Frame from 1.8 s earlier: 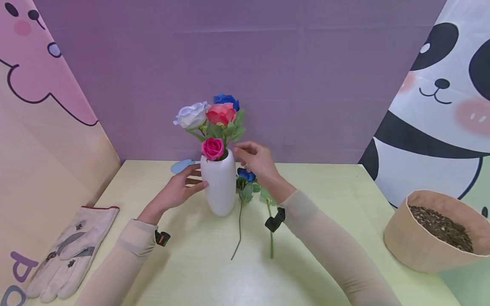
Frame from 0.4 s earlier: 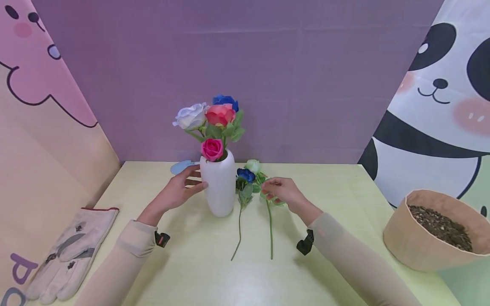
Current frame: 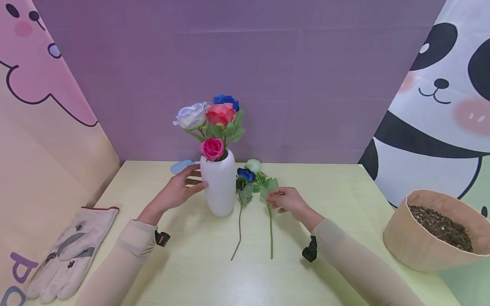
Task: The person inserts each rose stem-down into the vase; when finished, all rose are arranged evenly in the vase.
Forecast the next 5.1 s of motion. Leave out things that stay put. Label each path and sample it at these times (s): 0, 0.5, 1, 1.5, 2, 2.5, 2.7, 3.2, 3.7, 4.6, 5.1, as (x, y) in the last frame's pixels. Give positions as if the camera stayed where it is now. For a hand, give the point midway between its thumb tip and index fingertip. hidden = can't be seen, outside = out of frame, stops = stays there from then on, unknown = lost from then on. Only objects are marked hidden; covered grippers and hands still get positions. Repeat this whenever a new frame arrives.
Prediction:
pale green-white rose: (267, 199) (267, 199) (268, 200) (268, 199) (268, 198) (267, 196) (267, 194) (267, 189) (270, 178) (280, 162) (283, 150)
right hand: (276, 194) (280, 200) (278, 202) (279, 200) (278, 198) (276, 195) (276, 193) (276, 186) (279, 178) (288, 162) (291, 150)

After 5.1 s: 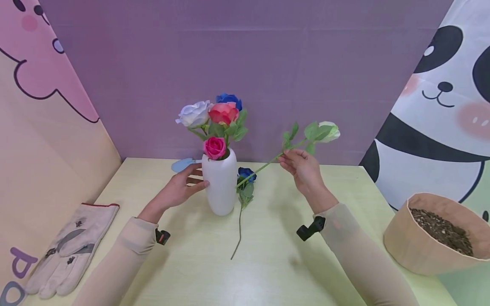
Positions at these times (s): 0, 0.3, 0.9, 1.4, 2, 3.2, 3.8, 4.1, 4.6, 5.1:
pale green-white rose: (286, 150) (287, 143) (290, 129) (289, 123) (274, 125) (251, 120) (250, 121) (244, 122) stops
right hand: (293, 151) (292, 144) (295, 131) (294, 126) (274, 130) (249, 135) (249, 132) (246, 135) stops

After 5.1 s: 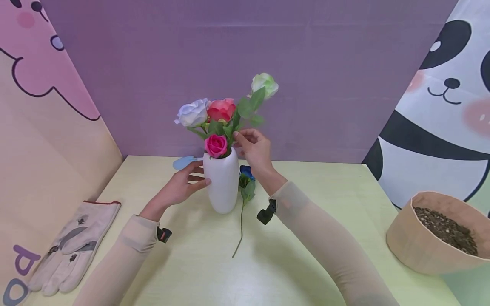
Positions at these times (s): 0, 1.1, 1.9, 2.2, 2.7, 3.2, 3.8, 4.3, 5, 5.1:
right hand: (245, 135) (243, 137) (244, 142) (245, 143) (255, 153) (255, 175) (256, 194) (256, 203) stops

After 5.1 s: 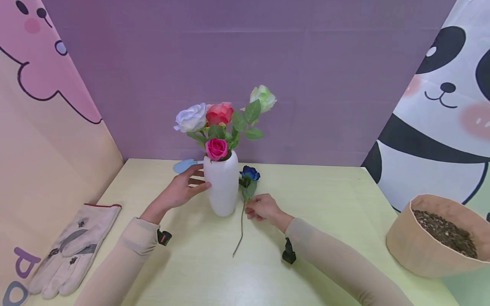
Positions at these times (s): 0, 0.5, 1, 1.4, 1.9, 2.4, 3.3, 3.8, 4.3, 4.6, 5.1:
dark blue rose with thin stem: (245, 202) (246, 201) (248, 198) (249, 196) (253, 190) (264, 180) (286, 161) (294, 149) (296, 142) (294, 142) (279, 139)
right hand: (256, 203) (256, 202) (257, 198) (257, 197) (262, 193) (270, 183) (293, 159) (299, 149) (301, 142) (297, 140) (285, 141)

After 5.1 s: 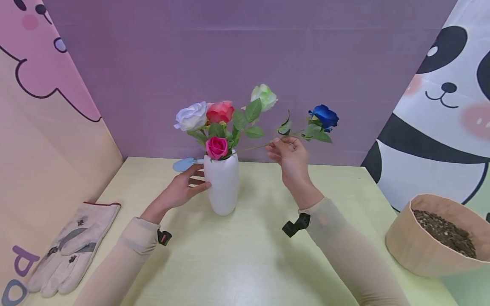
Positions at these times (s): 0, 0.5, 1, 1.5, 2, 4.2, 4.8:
dark blue rose with thin stem: (280, 139) (266, 140) (258, 137) (254, 137) (245, 136) (238, 139) (239, 141)
right hand: (285, 140) (270, 142) (262, 139) (259, 137) (250, 140) (244, 145) (245, 149)

